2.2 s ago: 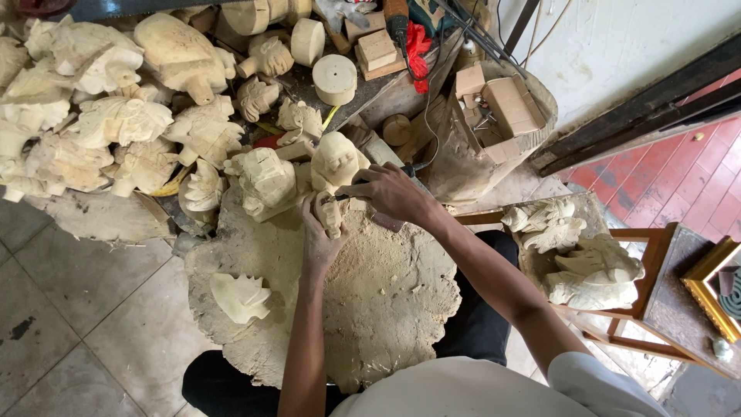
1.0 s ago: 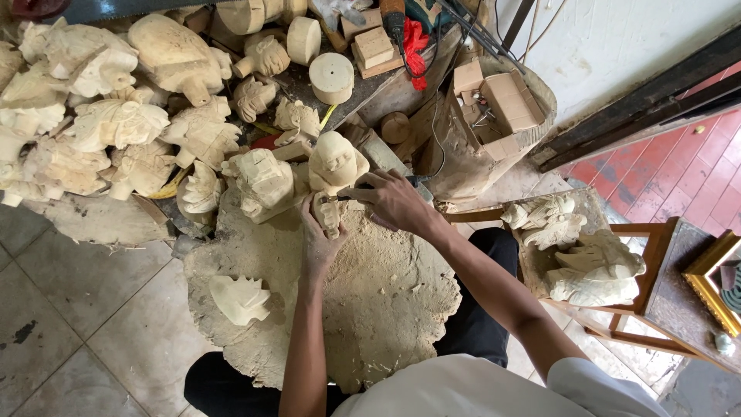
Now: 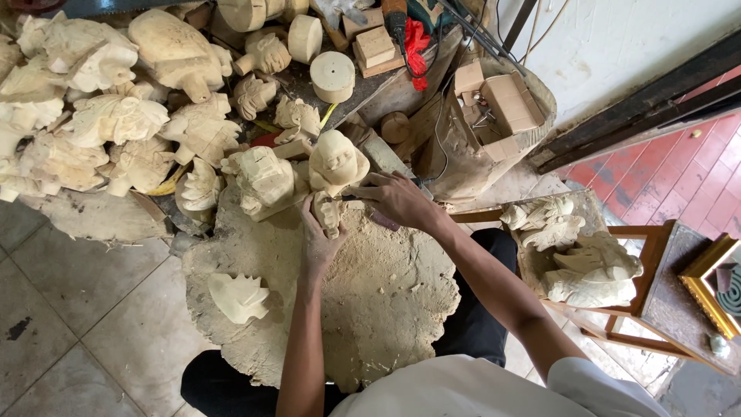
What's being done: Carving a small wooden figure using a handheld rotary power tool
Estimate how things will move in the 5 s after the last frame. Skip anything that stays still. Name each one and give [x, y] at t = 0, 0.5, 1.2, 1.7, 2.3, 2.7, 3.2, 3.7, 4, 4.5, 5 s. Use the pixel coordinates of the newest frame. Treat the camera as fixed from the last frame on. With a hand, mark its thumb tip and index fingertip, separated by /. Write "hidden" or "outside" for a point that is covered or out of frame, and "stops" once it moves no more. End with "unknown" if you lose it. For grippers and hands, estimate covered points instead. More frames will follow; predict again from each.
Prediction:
black corded rotary tool: [368, 195] [366, 188] [368, 188] [366, 189] [372, 202] [372, 198] [367, 200] [371, 202] [362, 211] stops
left hand: [342, 229]/[313, 197] [341, 227]/[311, 195] [342, 228]/[313, 196] [341, 227]/[314, 195] [336, 216]/[310, 189] [343, 221]/[313, 195] [339, 218]/[317, 197] [339, 216]/[313, 197] [333, 212]/[308, 193] stops
right hand: [360, 200]/[346, 192] [354, 199]/[337, 193] [360, 199]/[344, 192] [356, 198]/[340, 192] [367, 211]/[359, 198] [357, 207]/[348, 198] [357, 208]/[347, 202] [363, 207]/[356, 200] [359, 216]/[352, 209] [353, 214]/[347, 203] [352, 216]/[344, 203]

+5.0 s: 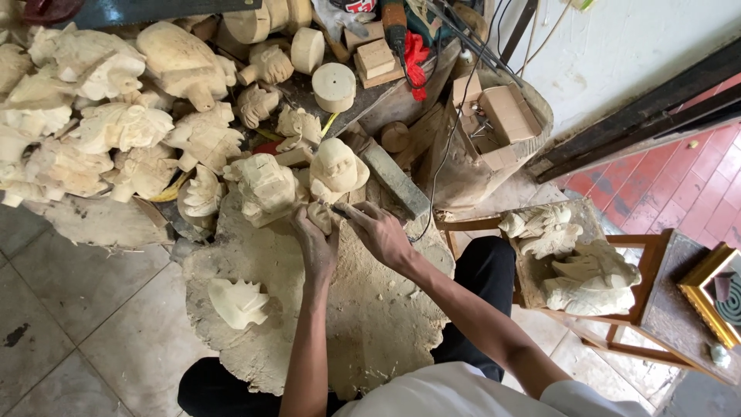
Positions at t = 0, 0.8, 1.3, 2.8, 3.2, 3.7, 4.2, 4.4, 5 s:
small carved wooden figure: [322, 217] [323, 217] [323, 219] [337, 235] [336, 231] [333, 225] [333, 228] stops
black corded rotary tool: [357, 219] [358, 219] [359, 222] [369, 234] [370, 230] [370, 228] [371, 230] [371, 235] [368, 237]
left hand: [334, 219]/[311, 205] [336, 221]/[311, 204] [338, 219]/[314, 204] [357, 245]/[324, 217] [356, 241]/[323, 219] [346, 235]/[320, 213] [349, 242]/[322, 209] [350, 243]/[322, 211] [353, 238]/[316, 218]
right hand: [351, 223]/[344, 211] [352, 222]/[347, 212] [353, 225]/[347, 212] [366, 239]/[355, 229] [363, 234]/[357, 220] [362, 231]/[359, 216] [365, 235]/[360, 219] [364, 237]/[357, 225] [366, 244]/[362, 227]

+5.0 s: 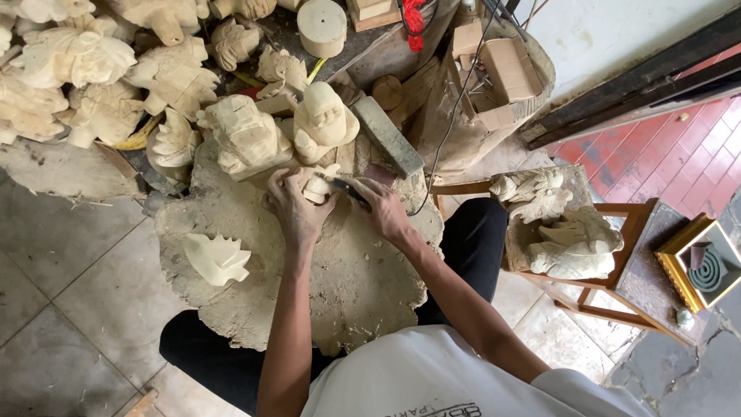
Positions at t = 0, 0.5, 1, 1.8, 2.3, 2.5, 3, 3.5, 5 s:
small carved wooden figure: [318, 186] [320, 185] [318, 186] [315, 186] [315, 184] [316, 183] [314, 182] [316, 181] [295, 191]
black corded rotary tool: [357, 195] [361, 189] [350, 195] [348, 192] [340, 187] [343, 181] [356, 184] [368, 186] [388, 187]
left hand: [340, 195]/[300, 172] [337, 201]/[301, 166] [337, 196]/[303, 164] [334, 197]/[292, 161] [334, 199]/[287, 161] [335, 197]/[286, 162] [337, 194]/[285, 163] [337, 193]/[285, 162] [307, 207]/[274, 176]
right hand: [354, 202]/[351, 184] [356, 194]/[354, 175] [349, 196]/[344, 185] [350, 198]/[346, 189] [341, 190]/[338, 186] [343, 185]/[332, 172] [361, 195]/[351, 167] [386, 200]/[358, 169] [380, 178]/[372, 162]

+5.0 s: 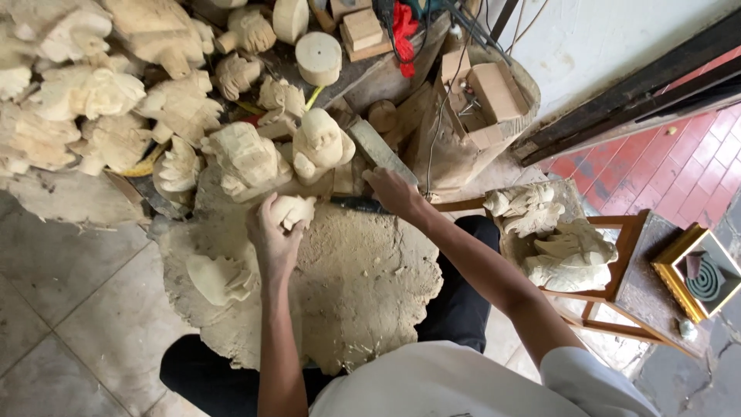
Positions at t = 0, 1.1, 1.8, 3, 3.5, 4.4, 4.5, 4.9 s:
small carved wooden figure: [293, 211] [303, 207] [318, 215] [317, 201] stops
small maroon sandpaper piece: [373, 185] [307, 209] [331, 194] [328, 192] [322, 191] [326, 189] [316, 196] [322, 194]
left hand: [304, 225]/[273, 196] [326, 227]/[286, 185] [326, 230]/[297, 196] [331, 214]/[306, 189] stops
right hand: [376, 197]/[367, 182] [313, 223]/[302, 217] [334, 197]/[327, 191] [333, 199]/[324, 188] [327, 203]/[317, 193] [330, 200]/[321, 189] [324, 207]/[313, 197] [325, 207]/[313, 202]

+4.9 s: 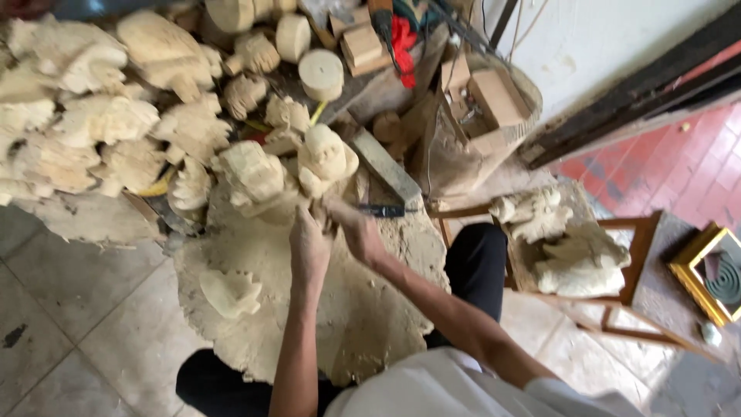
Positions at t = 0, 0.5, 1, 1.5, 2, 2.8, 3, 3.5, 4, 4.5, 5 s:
left hand: [337, 222]/[314, 204] [330, 228]/[315, 200] [329, 230]/[315, 194] [304, 201]/[315, 193] [294, 200]/[305, 190] [297, 195]/[307, 189] [295, 197]/[303, 187] [305, 203]/[307, 193] [295, 199]/[305, 192] [296, 200]/[305, 192] [295, 206]/[306, 204]
right hand: [330, 219]/[318, 214] [345, 213]/[336, 204] [334, 209]/[326, 201] [326, 227]/[316, 221] [325, 226]/[313, 222] [331, 210]/[324, 204] [331, 220]/[318, 216] [335, 212]/[324, 209] [331, 210]/[322, 207] [336, 213]/[321, 212] [338, 210]/[324, 200]

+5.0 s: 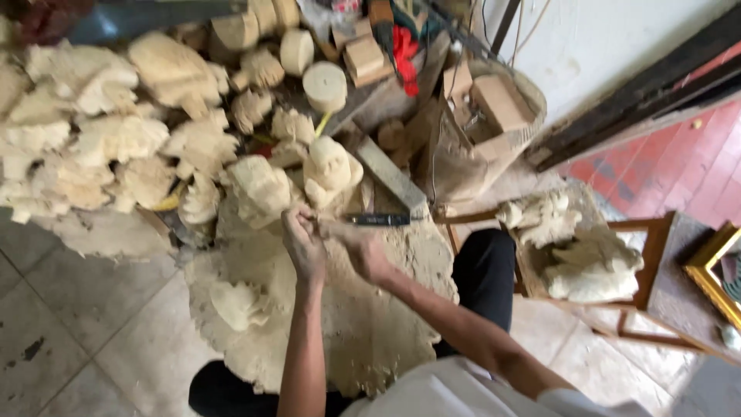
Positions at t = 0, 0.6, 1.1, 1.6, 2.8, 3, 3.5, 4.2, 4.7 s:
small maroon sandpaper piece: [322, 225] [329, 215] [324, 215] [321, 218] [317, 215] [324, 211] [321, 207] [334, 202] [318, 203]
left hand: [299, 216]/[310, 214] [289, 214]/[300, 211] [302, 211]/[312, 203] [298, 209]/[310, 202] [296, 207]/[307, 203] [299, 207]/[304, 197] [289, 202]/[297, 192] [332, 224]/[307, 198] [331, 225]/[311, 201]
right hand: [342, 219]/[328, 209] [336, 226]/[332, 229] [332, 221]/[320, 217] [329, 227]/[317, 223] [317, 232]/[306, 228] [324, 225]/[309, 221] [326, 216]/[317, 210] [338, 212]/[328, 202] [329, 214]/[318, 206]

